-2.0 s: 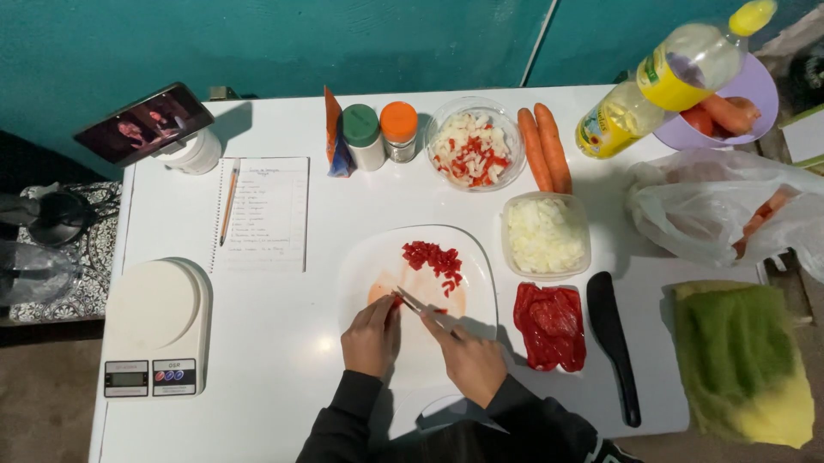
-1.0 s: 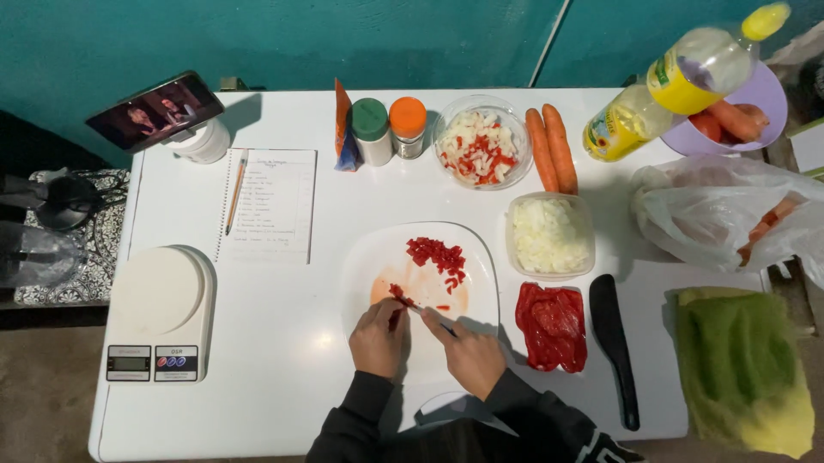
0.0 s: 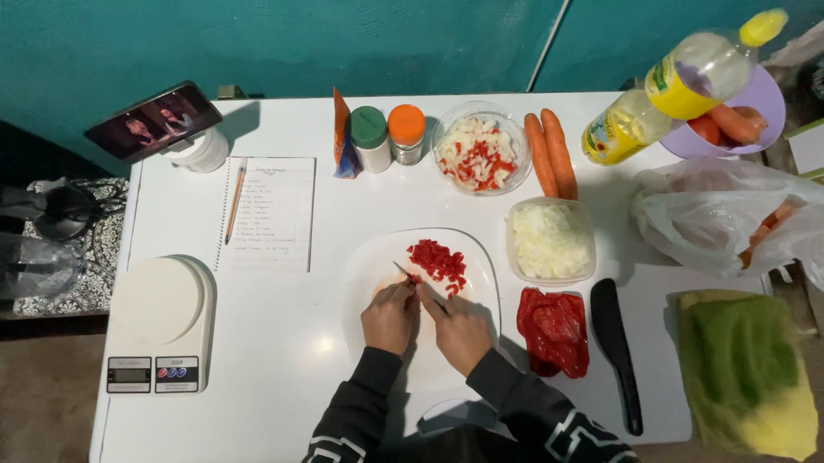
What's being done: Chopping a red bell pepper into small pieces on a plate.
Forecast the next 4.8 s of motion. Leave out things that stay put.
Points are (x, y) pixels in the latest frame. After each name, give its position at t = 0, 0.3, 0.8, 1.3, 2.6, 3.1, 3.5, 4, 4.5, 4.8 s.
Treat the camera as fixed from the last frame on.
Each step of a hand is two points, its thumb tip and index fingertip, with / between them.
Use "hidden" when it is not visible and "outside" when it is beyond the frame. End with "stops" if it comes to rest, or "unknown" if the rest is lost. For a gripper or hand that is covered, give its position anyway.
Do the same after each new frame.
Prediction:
small knife with blue handle: (420, 287) (445, 308) (414, 290) (434, 310) (441, 287) (462, 318) (465, 296) (457, 305) (470, 307) (473, 304)
chopped red bell pepper pieces: (412, 282) (415, 286) (414, 286) (412, 288) (411, 271) (430, 256) stops
left hand: (416, 293)/(412, 289) (417, 293)/(408, 284) (409, 296)/(408, 291) (406, 296)/(396, 285) (403, 278)/(393, 271) (400, 277)/(403, 262) (423, 300)/(424, 286) (417, 310)/(428, 282) (394, 299)/(400, 281) (421, 314)/(423, 280)
right hand: (446, 321)/(424, 282) (477, 347)/(454, 309) (443, 322)/(420, 288) (456, 340)/(434, 302) (474, 310)/(448, 278) (488, 335)/(468, 313) (485, 321)/(470, 290) (475, 336)/(474, 299) (490, 332)/(479, 307) (488, 329)/(484, 300)

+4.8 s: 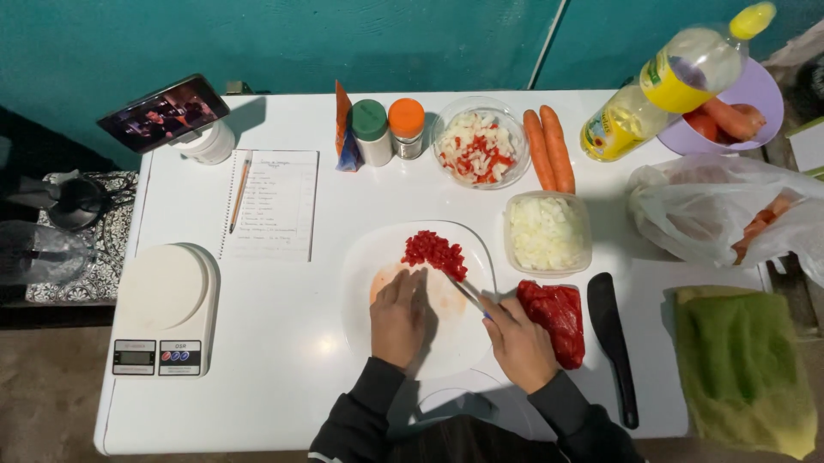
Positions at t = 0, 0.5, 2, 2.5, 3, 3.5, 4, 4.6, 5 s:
small knife with blue handle: (471, 297) (541, 288) (615, 300) (541, 313) (456, 331) (447, 321) (443, 318) (437, 316) (435, 317)
flat piece of red bell pepper: (555, 318) (555, 318) (553, 312) (422, 305) (407, 299) (405, 304) (404, 298) (397, 303) (395, 306)
left hand: (420, 306)/(422, 272) (469, 316)/(473, 278) (566, 349)/(573, 338) (423, 330)/(430, 312) (427, 340)/(421, 313) (430, 347)/(407, 314) (419, 342)/(414, 313) (407, 359)/(410, 334) (429, 340)/(419, 337)
right hand: (485, 321)/(482, 293) (544, 312)/(547, 283) (612, 320)/(622, 301) (541, 327)/(548, 305) (465, 347)/(463, 320) (462, 338)/(454, 316) (457, 332)/(448, 310) stops

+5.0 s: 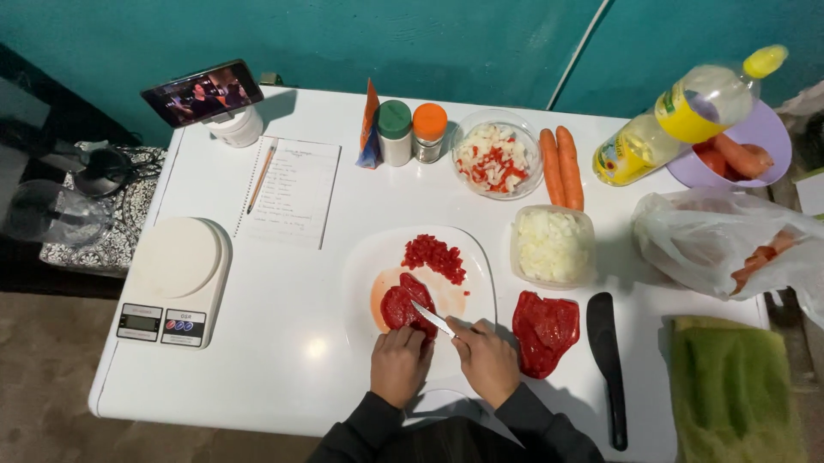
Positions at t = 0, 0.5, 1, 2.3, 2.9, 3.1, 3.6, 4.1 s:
small knife with blue handle: (442, 324) (446, 324) (444, 328) (428, 302) (427, 289) (432, 289) (436, 292) (439, 291)
left hand: (433, 346)/(423, 342) (417, 350)/(426, 329) (417, 346)/(425, 326) (421, 335)/(413, 311) (423, 334)/(421, 308) (423, 336)/(422, 307) (424, 327)/(422, 305) (433, 322)/(409, 277)
right hand: (456, 340)/(449, 316) (458, 341)/(452, 319) (459, 348)/(452, 325) (428, 325)/(439, 306) (431, 304)/(445, 308) (437, 306)/(449, 308) stops

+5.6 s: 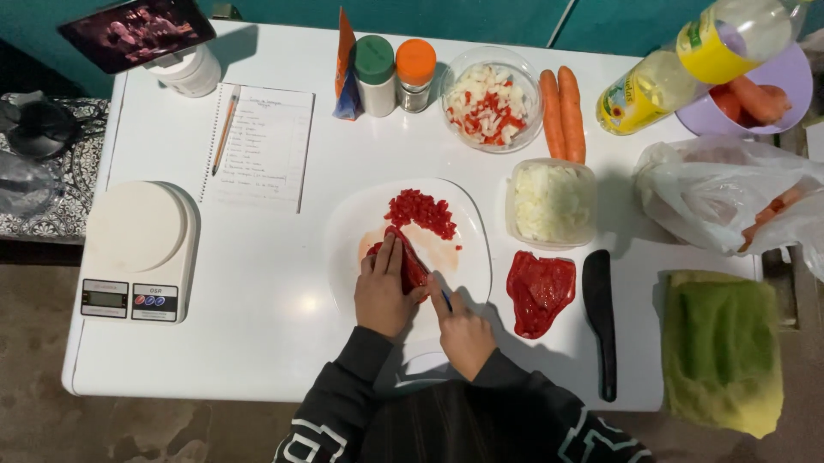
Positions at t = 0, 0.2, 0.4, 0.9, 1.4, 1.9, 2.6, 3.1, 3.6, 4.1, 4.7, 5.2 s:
small knife with blue handle: (433, 283) (446, 298) (460, 309) (425, 268) (411, 251) (452, 306) (460, 270) (470, 279) (432, 260) (415, 249) (460, 311) (436, 273)
right hand: (452, 319)/(436, 275) (463, 335)/(444, 291) (488, 348)/(466, 307) (446, 308)/(427, 264) (422, 290)/(410, 243) (474, 344)/(452, 303) (472, 294)/(476, 271) (479, 302)/(484, 282) (448, 303)/(442, 265) (425, 290)/(418, 250) (482, 349)/(462, 307) (454, 309)/(444, 273)

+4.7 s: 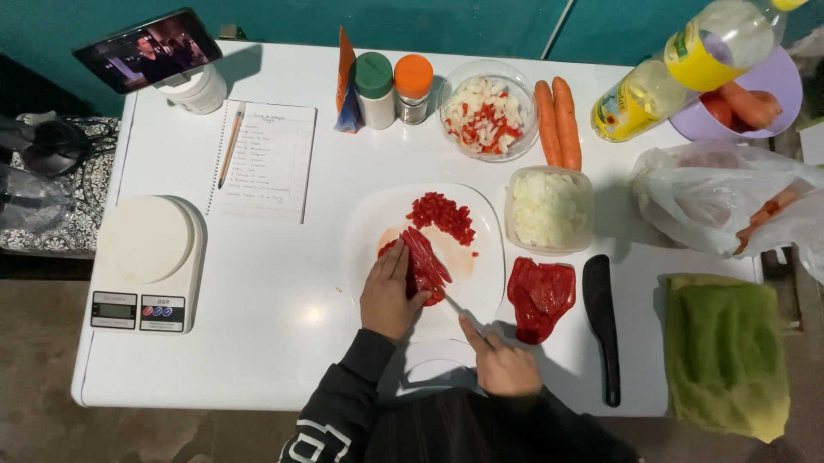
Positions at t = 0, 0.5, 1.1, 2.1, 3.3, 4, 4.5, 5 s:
small knife with blue handle: (463, 315) (437, 278) (438, 288) (419, 269) (439, 290) (416, 270) (470, 328) (448, 305)
left hand: (428, 296)/(403, 245) (428, 297)/(401, 248) (431, 296)/(402, 247) (426, 301)/(401, 253) (428, 304)/(395, 255) (428, 305)/(396, 254) (429, 306)/(395, 254) (424, 310)/(393, 261)
right hand: (486, 352)/(465, 311) (457, 313)/(446, 278) (457, 327)/(442, 284) (435, 304)/(423, 266) (462, 328)/(445, 287) (434, 311)/(420, 269) (492, 373)/(470, 321) (471, 333)/(452, 299)

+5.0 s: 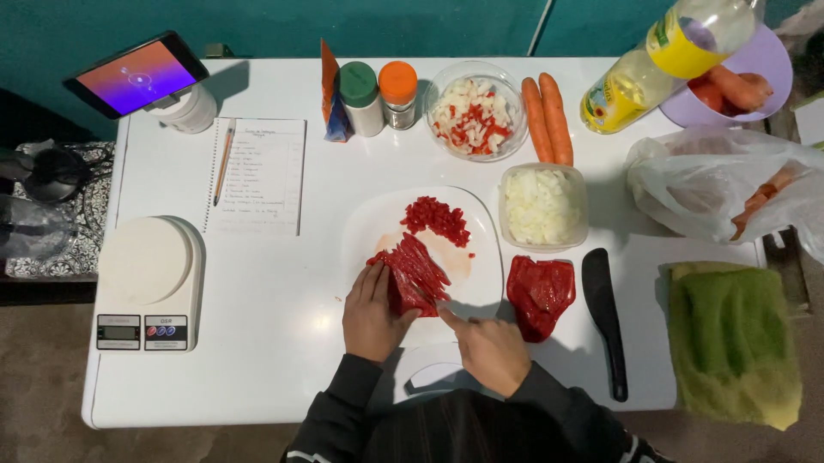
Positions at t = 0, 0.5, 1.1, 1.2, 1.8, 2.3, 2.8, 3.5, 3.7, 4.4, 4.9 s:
small knife with blue handle: (440, 309) (455, 315) (465, 315) (464, 325) (479, 315) (409, 275) (397, 266) (455, 330) (463, 336) (401, 271) (458, 335)
left hand: (417, 314)/(385, 267) (418, 311)/(381, 265) (421, 315)/(399, 274) (435, 322)/(424, 291) (416, 305)/(413, 297) (407, 299)/(379, 260) (410, 307)/(379, 258) (414, 308)/(378, 257) (413, 309)/(377, 257) (410, 303)/(376, 256) (413, 310)/(374, 256)
right hand: (464, 335)/(443, 302) (479, 342)/(456, 306) (490, 345)/(469, 314) (484, 353)/(462, 319) (504, 347)/(482, 314) (426, 311)/(410, 275) (418, 304)/(403, 263) (479, 364)/(452, 321) (500, 388)/(471, 336) (421, 312)/(402, 269) (488, 380)/(460, 332)

